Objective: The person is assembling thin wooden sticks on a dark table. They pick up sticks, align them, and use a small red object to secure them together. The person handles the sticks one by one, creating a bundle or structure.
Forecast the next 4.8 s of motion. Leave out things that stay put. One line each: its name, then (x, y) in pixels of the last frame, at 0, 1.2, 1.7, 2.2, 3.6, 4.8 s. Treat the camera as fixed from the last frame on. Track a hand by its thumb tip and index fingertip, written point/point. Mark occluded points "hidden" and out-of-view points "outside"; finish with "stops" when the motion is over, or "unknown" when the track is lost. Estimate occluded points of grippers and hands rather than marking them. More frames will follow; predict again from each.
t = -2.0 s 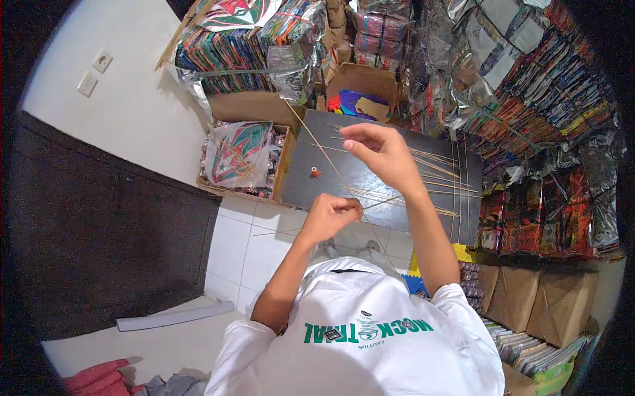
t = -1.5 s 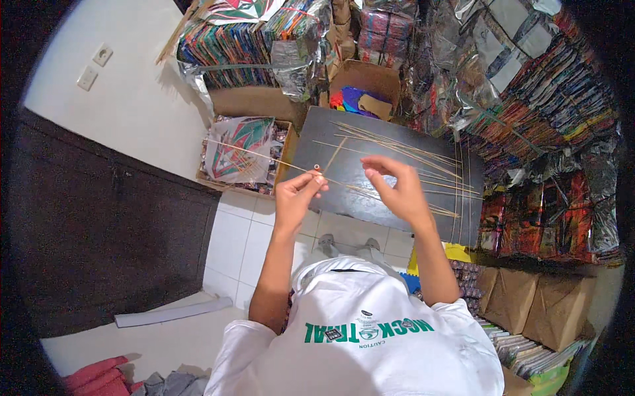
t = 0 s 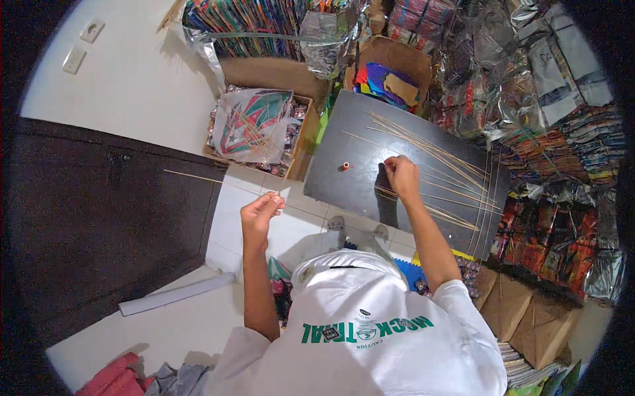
crossed thin bamboo sticks (kite frame): (281, 200) (311, 188) (341, 181) (397, 193) (405, 207) (279, 166)
left hand: (276, 198)/(280, 198) (309, 190)/(312, 188) (339, 184)/(342, 181) (395, 196)/(396, 189) (399, 208)/(401, 204) (273, 169)/(276, 162)
right hand: (388, 167)/(387, 163) (436, 118)/(432, 119) (444, 171)/(449, 153) (420, 204)/(434, 195) (412, 218)/(427, 207) (444, 218)/(445, 212)

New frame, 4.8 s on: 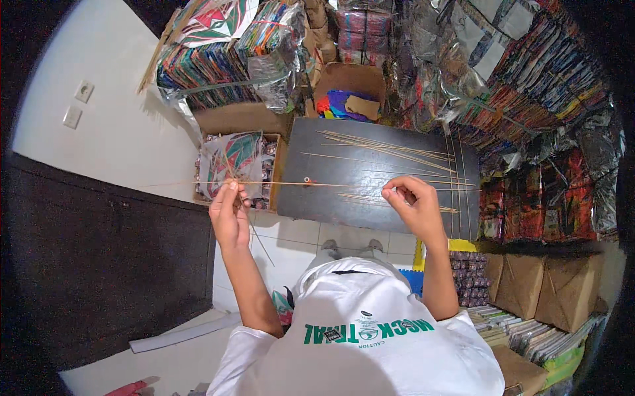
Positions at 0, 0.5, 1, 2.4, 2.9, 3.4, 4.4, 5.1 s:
crossed thin bamboo sticks (kite frame): (236, 182) (236, 182) (237, 181) (320, 233) (320, 233) (299, 215) (275, 167) (220, 179)
left hand: (231, 185)/(233, 180) (230, 185)/(232, 181) (231, 183)/(234, 179) (318, 237)/(315, 234) (315, 237)/(313, 234) (299, 218)/(297, 214) (272, 170)/(274, 168) (208, 182)/(213, 176)
right hand: (387, 194)/(388, 189) (385, 192)/(386, 188) (385, 193)/(386, 189) (415, 167)/(418, 157) (416, 169)/(417, 161) (425, 171)/(428, 163) (402, 226)/(393, 225) (428, 203)/(424, 205)

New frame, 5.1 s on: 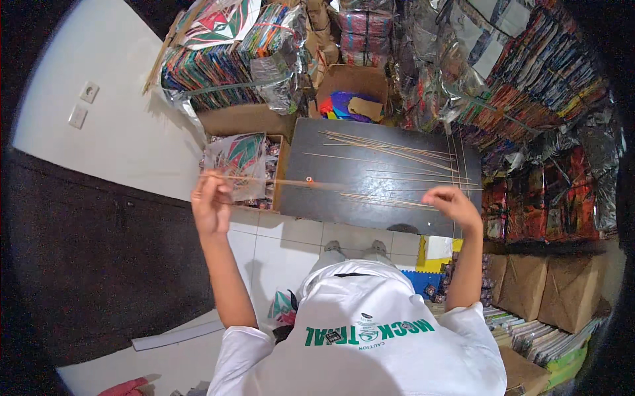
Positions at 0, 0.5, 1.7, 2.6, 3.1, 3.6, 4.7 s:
crossed thin bamboo sticks (kite frame): (222, 177) (284, 165) (358, 185) (266, 167) (349, 189) (364, 193) (365, 217)
left hand: (211, 180)/(216, 175) (279, 171)/(284, 165) (353, 190)/(357, 189) (262, 174)/(265, 165) (345, 194)/(350, 190) (359, 199)/(363, 196) (359, 220)/(363, 216)
right hand: (428, 202)/(424, 203) (415, 218)/(414, 202) (366, 221)/(356, 223) (415, 230)/(412, 233) (391, 212)/(391, 186) (379, 228)/(367, 224) (426, 207)/(420, 210)

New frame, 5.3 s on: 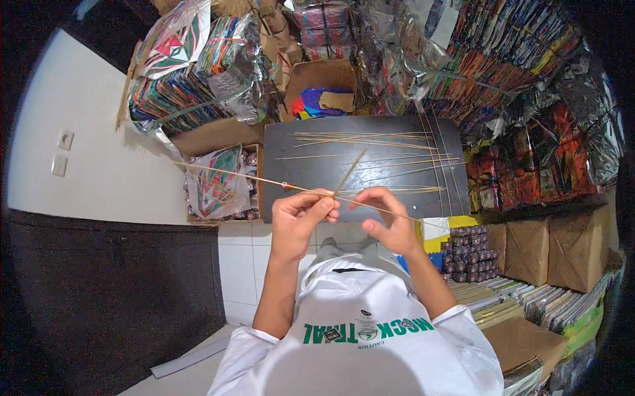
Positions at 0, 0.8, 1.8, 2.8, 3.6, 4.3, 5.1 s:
crossed thin bamboo sticks (kite frame): (333, 196) (349, 207) (347, 223) (344, 231) (340, 220) (309, 192) (283, 205)
left hand: (326, 202)/(331, 197) (341, 212)/(345, 204) (338, 229)/(342, 219) (336, 237)/(339, 225) (333, 224)/(338, 217) (304, 196)/(309, 194) (281, 209)/(286, 205)
right hand: (360, 221)/(357, 204) (354, 215)/(357, 211) (348, 231)/(355, 224) (347, 238)/(353, 234) (347, 226)/(351, 211) (331, 232)/(321, 237) (370, 193)/(362, 195)

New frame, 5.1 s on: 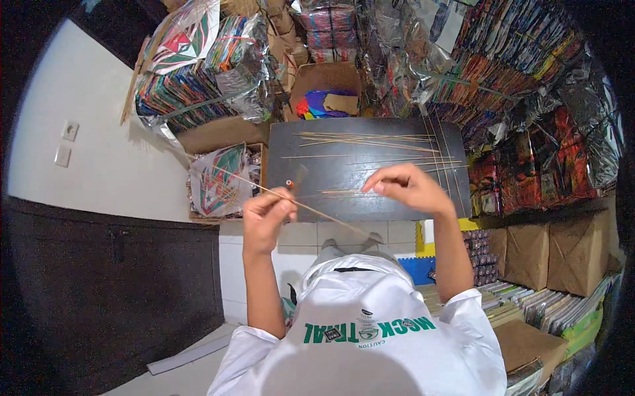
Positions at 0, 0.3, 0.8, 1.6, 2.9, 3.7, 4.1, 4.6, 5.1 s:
crossed thin bamboo sticks (kite frame): (290, 200) (282, 180) (319, 197) (285, 180) (284, 171) (289, 182) (317, 184) (296, 182) (327, 191)
left hand: (287, 204)/(292, 200) (279, 185)/(284, 181) (319, 203)/(322, 202) (282, 183)/(288, 178) (282, 174)/(288, 169) (288, 185)/(295, 181) (315, 188)/(318, 187) (295, 188)/(301, 183) (324, 195)/(328, 193)
right hand: (375, 190)/(367, 192) (347, 243)/(338, 247) (362, 202)/(353, 205) (362, 216)/(356, 222) (356, 229)/(348, 234) (376, 207)/(370, 211) (364, 225)/(357, 227) (378, 201)/(374, 208) (379, 199)/(370, 202)

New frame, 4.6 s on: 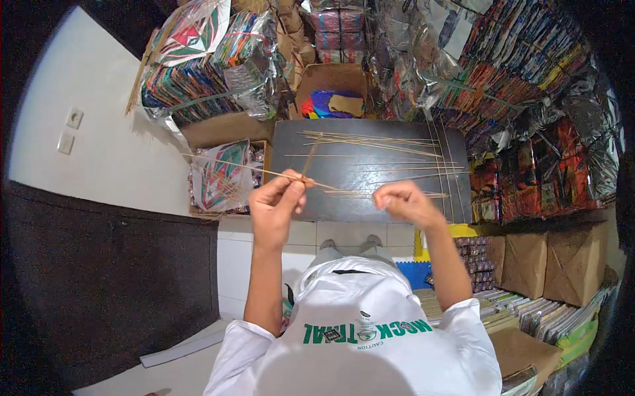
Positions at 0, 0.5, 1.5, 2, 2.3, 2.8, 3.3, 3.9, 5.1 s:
crossed thin bamboo sticks (kite frame): (302, 179) (331, 189) (332, 197) (298, 167) (319, 189) (299, 177) (334, 207) (298, 174) (313, 202)
left hand: (300, 185)/(306, 180) (328, 194)/(331, 192) (327, 197)/(331, 197) (299, 174)/(304, 172) (318, 194)/(320, 192) (298, 182)/(306, 181) (330, 209)/(333, 208) (296, 176)/(303, 172) (310, 205)/(311, 197)
right hand: (381, 202)/(377, 209) (383, 200)/(374, 202) (392, 178)/(383, 179) (351, 226)/(347, 231) (386, 199)/(378, 201) (367, 219)/(361, 225) (397, 190)/(389, 193) (357, 233)/(351, 239) (412, 149)/(406, 142)

